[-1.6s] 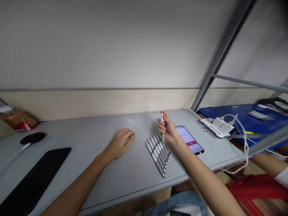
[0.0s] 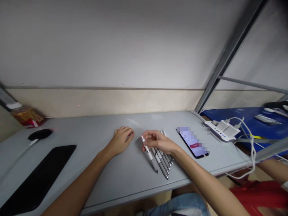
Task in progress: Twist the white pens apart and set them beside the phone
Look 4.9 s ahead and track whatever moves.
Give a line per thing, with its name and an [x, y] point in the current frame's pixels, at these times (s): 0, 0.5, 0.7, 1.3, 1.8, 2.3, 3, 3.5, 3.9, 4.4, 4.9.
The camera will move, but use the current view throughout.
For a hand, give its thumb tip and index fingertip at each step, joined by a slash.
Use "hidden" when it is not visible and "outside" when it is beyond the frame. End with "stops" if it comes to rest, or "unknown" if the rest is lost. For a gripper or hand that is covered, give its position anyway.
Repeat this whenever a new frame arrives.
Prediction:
white pen with gray grip: [150, 155] [155, 165] [156, 166] [159, 166] hidden hidden hidden hidden hidden hidden hidden
bunch of white and gray pens: [163, 156] [163, 156] [163, 156] [162, 158] [159, 152] [147, 139] [130, 129] [128, 137] [127, 141] [124, 146] [125, 146]
left hand: [134, 134]/[134, 136] [134, 135]/[134, 136] [134, 135]/[134, 136] [134, 134]/[134, 136] [134, 134]/[134, 135] [133, 133]/[134, 134] [135, 133]/[133, 121] [134, 129]/[132, 125] [131, 128]/[129, 126] [134, 132]/[129, 134] [132, 130]/[130, 129]
right hand: [144, 145]/[142, 140] [145, 155]/[149, 148] [146, 156]/[147, 147] [148, 157]/[150, 132] [156, 154]/[154, 137] [152, 145]/[150, 142] [127, 133]/[129, 128] [123, 142]/[122, 139] [123, 143]/[126, 137] [131, 140]/[133, 139] [132, 144]/[133, 133]

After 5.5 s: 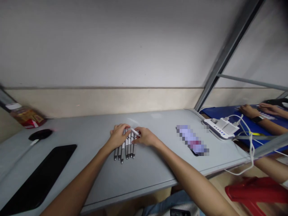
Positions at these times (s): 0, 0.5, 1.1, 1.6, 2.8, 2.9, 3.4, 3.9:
white pen with gray grip: [140, 136] [141, 136] [140, 135] [140, 135] [138, 126] [137, 126] [137, 131] [137, 132]
left hand: [130, 130]/[130, 129] [128, 131]/[129, 129] [130, 132]/[130, 129] [131, 133]/[131, 129] [138, 132]/[138, 131] [134, 130]/[136, 130] [135, 132]/[136, 134] [131, 133]/[132, 138]
right hand: [133, 143]/[133, 136] [136, 142]/[132, 135] [136, 143]/[132, 135] [135, 142]/[132, 136] [145, 119]/[146, 120] [144, 121]/[145, 122] [147, 128]/[149, 137] [147, 131]/[148, 136]

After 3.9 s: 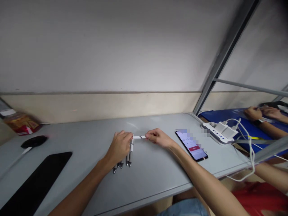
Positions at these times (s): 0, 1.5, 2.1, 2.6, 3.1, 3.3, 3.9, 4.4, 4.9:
white pen with gray grip: [136, 137] [137, 139] [132, 133] [137, 135] [137, 138] [137, 137] stops
left hand: [129, 138]/[131, 143] [135, 139]/[134, 144] [130, 136]/[134, 135] [132, 138]/[136, 137] [136, 140]/[137, 142] [134, 139]/[136, 140] [133, 139]/[136, 140] [133, 138]/[135, 140] [133, 138]/[133, 141]
right hand: [146, 136]/[146, 141] [147, 140]/[143, 139] [151, 132]/[151, 130] [149, 136]/[146, 135] [142, 139]/[143, 144] [143, 141]/[142, 136] [145, 137]/[146, 137] [148, 132]/[148, 140] [145, 139]/[144, 134]

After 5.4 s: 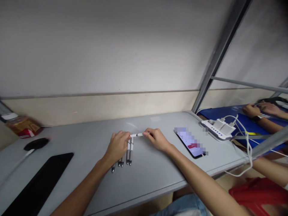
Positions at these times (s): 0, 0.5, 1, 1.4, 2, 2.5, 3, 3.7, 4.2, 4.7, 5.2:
white pen with gray grip: [134, 136] [159, 130] [160, 130] [160, 130] [159, 132] [160, 143] [162, 145] stops
white pen with gray grip: hidden hidden hidden hidden [128, 150] [131, 147] [131, 145] [136, 137] [137, 136] [135, 137] [134, 134]
left hand: [126, 138]/[130, 141] [133, 145]/[136, 138] [127, 146]/[132, 141] [129, 146]/[133, 139] [132, 143]/[130, 139] [133, 146]/[129, 147] [133, 145]/[129, 148] [136, 141]/[136, 141] [133, 138]/[134, 139] [126, 140]/[129, 143] [128, 137]/[130, 141]
right hand: [143, 134]/[144, 138] [159, 119]/[159, 117] [159, 118]/[159, 116] [159, 118]/[159, 117] [156, 120]/[156, 120] [155, 133]/[155, 132] [156, 133]/[156, 130] [143, 135]/[144, 135] [146, 130]/[148, 141] [144, 132]/[148, 140] [143, 136]/[143, 132]

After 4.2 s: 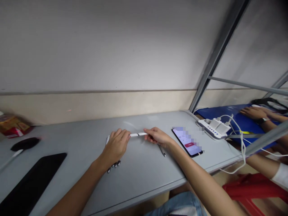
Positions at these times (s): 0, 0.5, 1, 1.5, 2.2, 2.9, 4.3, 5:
left hand: [130, 138]/[131, 138] [123, 139]/[126, 143] [124, 137]/[127, 140] [130, 138]/[130, 139] [129, 137]/[130, 140] [126, 136]/[130, 135] [129, 137]/[130, 141] [129, 137]/[130, 141]
right hand: [143, 129]/[145, 140] [142, 131]/[145, 140] [140, 135]/[140, 132] [143, 133]/[144, 133] [145, 135]/[143, 134] [153, 129]/[149, 128] [142, 136]/[143, 133] [144, 132]/[145, 139]

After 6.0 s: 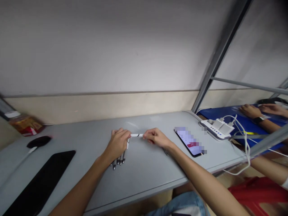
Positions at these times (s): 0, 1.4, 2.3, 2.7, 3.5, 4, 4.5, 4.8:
white pen with gray grip: [134, 135] [161, 129] [164, 140] [166, 142] [165, 142] [165, 142] [166, 145] [166, 145]
white pen with gray grip: hidden [129, 148] [129, 148] [130, 148] [130, 147] [130, 147] [133, 144] [139, 142]
left hand: [128, 136]/[130, 140] [132, 141]/[132, 138] [134, 142]/[134, 139] [134, 141]/[133, 139] [134, 143]/[134, 141] [133, 144]/[134, 141] [133, 144]/[135, 141] [139, 142]/[140, 141]
right hand: [143, 136]/[144, 141] [160, 118]/[159, 115] [160, 129]/[161, 130] [162, 132]/[160, 133] [160, 132]/[160, 133] [160, 133]/[159, 134] [158, 127]/[157, 126] [145, 141]/[141, 135]

